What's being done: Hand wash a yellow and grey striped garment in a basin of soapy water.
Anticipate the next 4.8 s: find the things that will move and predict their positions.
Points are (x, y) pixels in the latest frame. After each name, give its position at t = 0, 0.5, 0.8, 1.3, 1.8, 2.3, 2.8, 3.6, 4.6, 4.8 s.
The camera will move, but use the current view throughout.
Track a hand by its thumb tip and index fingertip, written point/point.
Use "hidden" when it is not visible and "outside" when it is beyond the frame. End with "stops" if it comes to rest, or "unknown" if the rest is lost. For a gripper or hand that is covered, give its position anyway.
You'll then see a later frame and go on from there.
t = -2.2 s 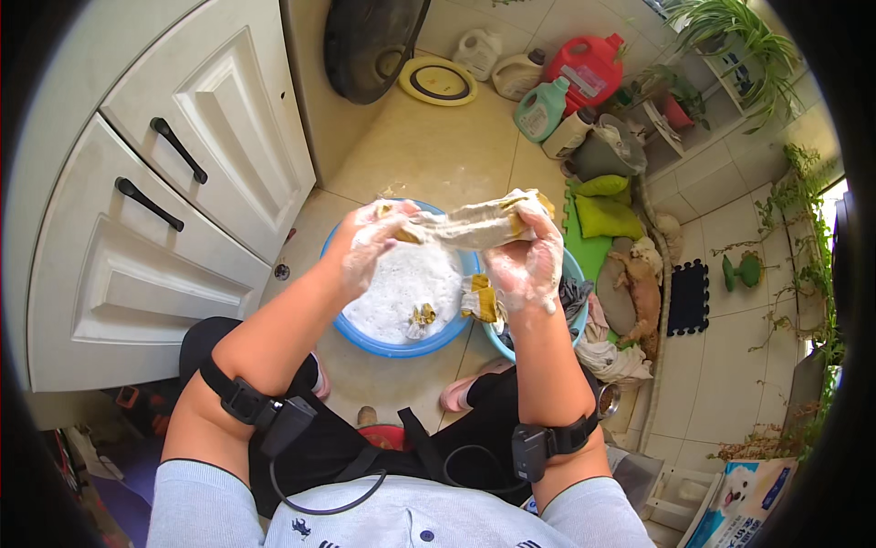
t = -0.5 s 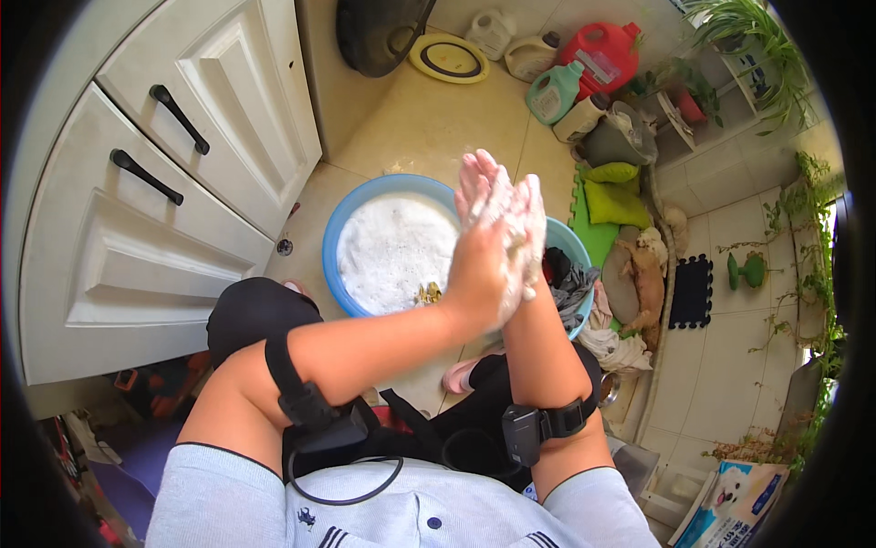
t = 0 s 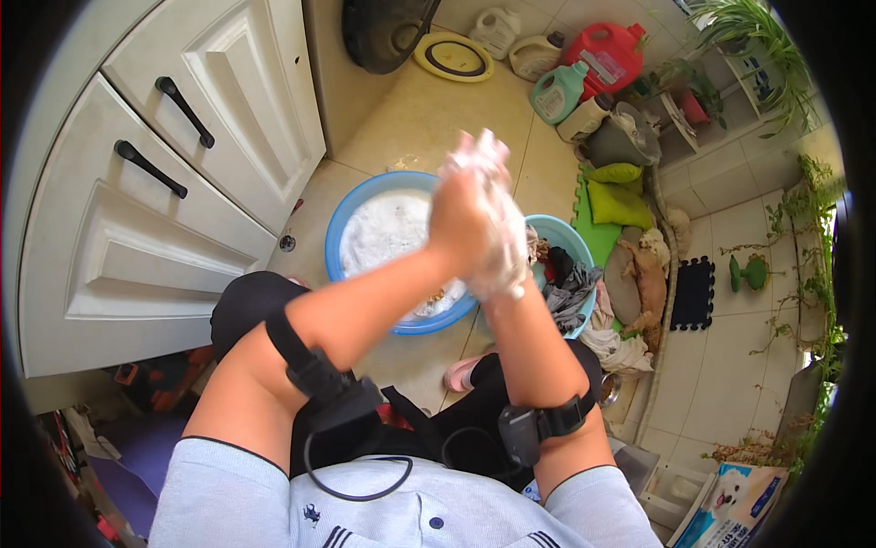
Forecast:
yellow and grey striped sock: (490, 192) (450, 203) (506, 235) (497, 223) (471, 188) (474, 201) (519, 235) (472, 209) (498, 214) (522, 222)
left hand: (484, 163)/(480, 136) (453, 155)/(459, 140) (512, 218)/(515, 185) (504, 196)/(492, 155) (460, 156)/(464, 131) (468, 172)/(465, 152) (490, 201)/(493, 166) (434, 133)/(443, 137) (531, 222)/(519, 199) (536, 229)/(529, 201)
right hand: (504, 181)/(471, 153) (468, 197)/(437, 175) (513, 190)/(481, 171) (506, 207)/(480, 173) (469, 192)/(452, 166) (491, 193)/(463, 172) (517, 189)/(493, 163) (515, 208)/(495, 206) (515, 181)/(484, 179) (526, 199)/(502, 192)

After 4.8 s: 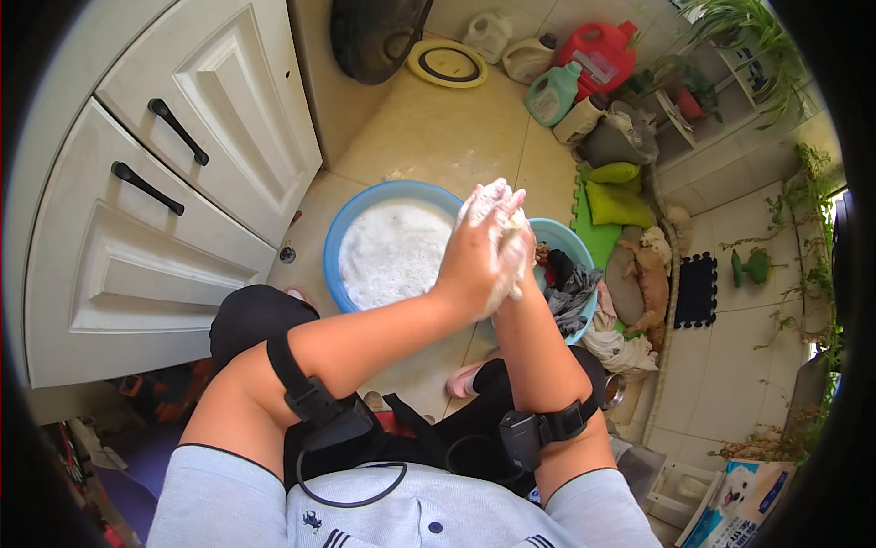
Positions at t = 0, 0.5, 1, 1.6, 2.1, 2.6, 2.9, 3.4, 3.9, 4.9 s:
yellow and grey striped sock: (509, 226) (462, 222) (478, 213) (468, 215) (449, 227) (468, 233) (454, 232) (431, 306) stops
yellow and grey striped sock: (470, 286) (470, 286) (470, 286) (470, 286) (470, 286) (470, 286) (470, 286) (470, 286) (473, 260) (481, 271)
left hand: (522, 232)/(514, 204) (463, 158)/(481, 160) (491, 215)/(480, 183) (466, 183)/(481, 184) (468, 164)/(481, 171) (462, 181)/(477, 184) (457, 202)/(454, 203) (437, 230)/(415, 196) (444, 218)/(422, 187) (464, 224)/(449, 197)
right hand: (511, 203)/(487, 197) (469, 191)/(450, 185) (493, 194)/(473, 189) (469, 188)/(450, 188) (455, 199)/(434, 201) (474, 193)/(451, 192) (481, 194)/(446, 201) (436, 283)/(444, 277) (465, 288)/(476, 277) (479, 295)/(485, 287)

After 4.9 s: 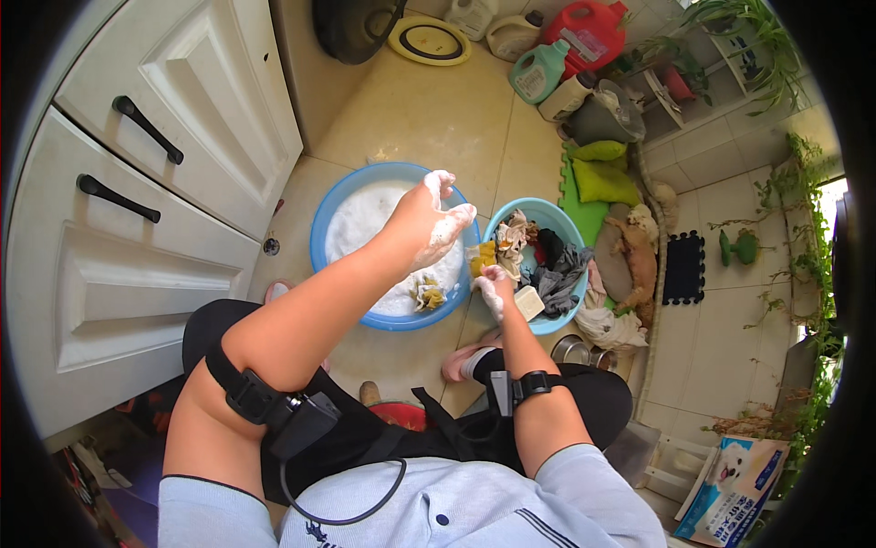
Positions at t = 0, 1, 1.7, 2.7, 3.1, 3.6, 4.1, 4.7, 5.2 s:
yellow and grey striped sock: (486, 260) (483, 260) (537, 205) (590, 205) (549, 210) (523, 191) (549, 212) (543, 190) (554, 210)
left hand: (469, 212)/(450, 183) (458, 215)/(442, 187) (477, 187)/(467, 187) (476, 182)/(479, 170) (414, 204)/(403, 172) (438, 199)/(430, 175) (439, 195)/(448, 192) (459, 177)/(456, 159) (464, 206)/(450, 187)
right hand: (475, 279)/(480, 270) (472, 280)/(487, 267) (519, 216)/(510, 205) (489, 180)/(446, 182) (501, 171)/(485, 172) (465, 190)/(450, 175) (459, 188)/(468, 177) (481, 173)/(474, 161) (488, 167)/(482, 176)

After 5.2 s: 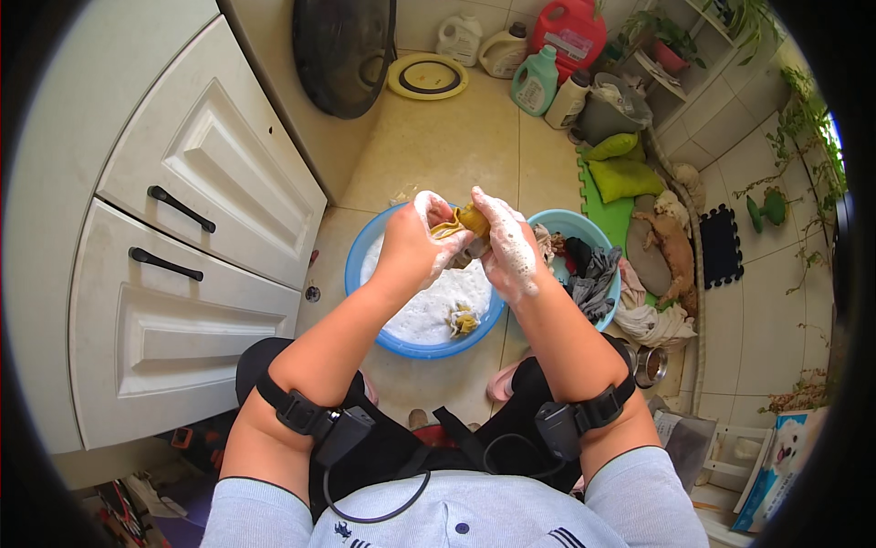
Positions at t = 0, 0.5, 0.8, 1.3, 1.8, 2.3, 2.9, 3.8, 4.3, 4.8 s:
yellow and grey striped sock: (463, 230) (452, 252) (463, 243) (438, 266) (473, 233) (452, 241) (455, 229) (472, 237) (443, 229) (455, 225)
left hand: (465, 233)/(450, 218) (464, 210)/(452, 217) (473, 214)/(459, 231) (441, 196)/(446, 221) (498, 230)/(487, 248) (452, 190)/(446, 217) (436, 199)/(437, 201) (463, 219)/(449, 216) (455, 210)/(443, 199) (456, 215)/(444, 213)
right hand: (479, 193)/(476, 203) (477, 206)/(459, 211) (477, 200)/(453, 211) (448, 203)/(425, 214) (473, 209)/(458, 223) (466, 201)/(432, 212) (478, 226)/(469, 219) (479, 215)/(459, 220) (453, 214)/(433, 220) (460, 214)/(441, 228)

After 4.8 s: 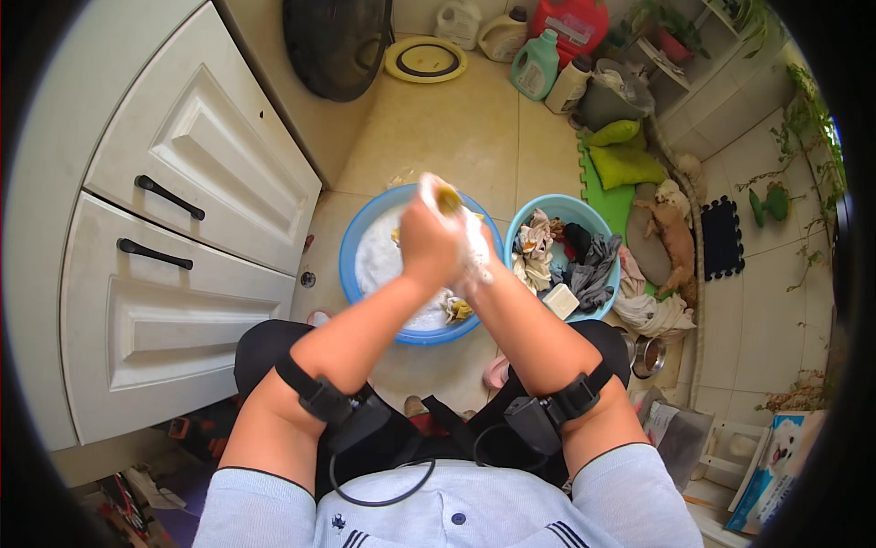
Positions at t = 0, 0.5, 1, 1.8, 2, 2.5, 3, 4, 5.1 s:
yellow and grey striped sock: (448, 208) (455, 212) (430, 226) (445, 236) (441, 220) (435, 215) (440, 222) (464, 210) (433, 228)
left hand: (449, 198)/(436, 196) (462, 213)/(451, 205) (434, 190)/(425, 189) (460, 206)/(454, 206) (449, 188)/(448, 193) (416, 157)/(433, 160) (446, 206)/(427, 200) (452, 188)/(441, 210) (431, 171)/(418, 195)
right hand: (452, 198)/(433, 212) (459, 201)/(440, 209) (445, 201)/(426, 207) (478, 177)/(454, 185) (454, 203)/(436, 206) (438, 216)/(435, 209) (437, 222)/(444, 215) (457, 184)/(438, 196) (442, 195)/(426, 209)

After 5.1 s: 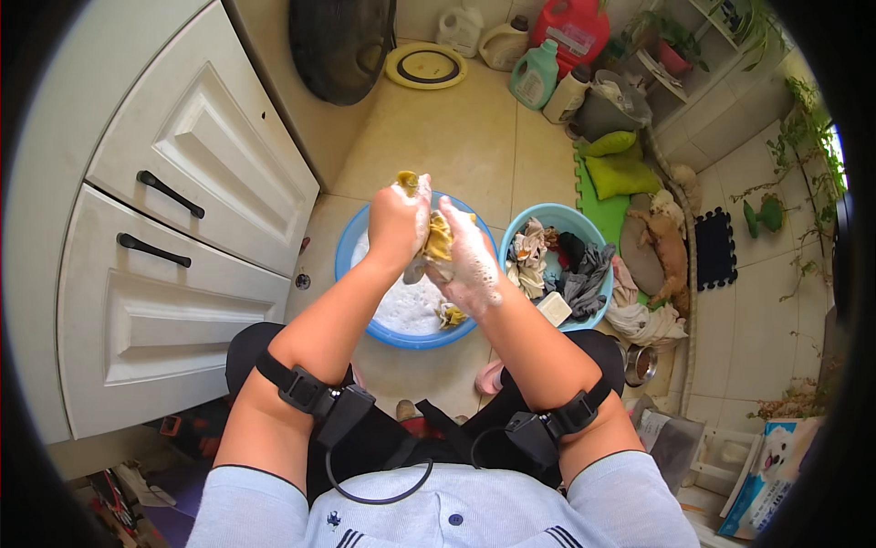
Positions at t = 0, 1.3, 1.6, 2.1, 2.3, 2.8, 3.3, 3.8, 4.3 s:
yellow and grey striped sock: (433, 233) (429, 213) (434, 227) (466, 227) (447, 211) (423, 225) (429, 216) stops
left hand: (433, 177)/(419, 199) (462, 204)/(447, 215) (443, 184)/(434, 197) (477, 218)/(464, 232) (460, 201)/(448, 218) (404, 154)/(402, 178) (416, 185)/(408, 193) (422, 208)/(423, 195) (405, 203)/(414, 187)
right hand: (443, 201)/(426, 214) (450, 198)/(427, 210) (449, 194)/(427, 204) (466, 198)/(443, 208) (465, 193)/(441, 203) (461, 185)/(431, 202) (458, 195)/(439, 202) (438, 205)/(437, 216) (452, 219)/(438, 206)

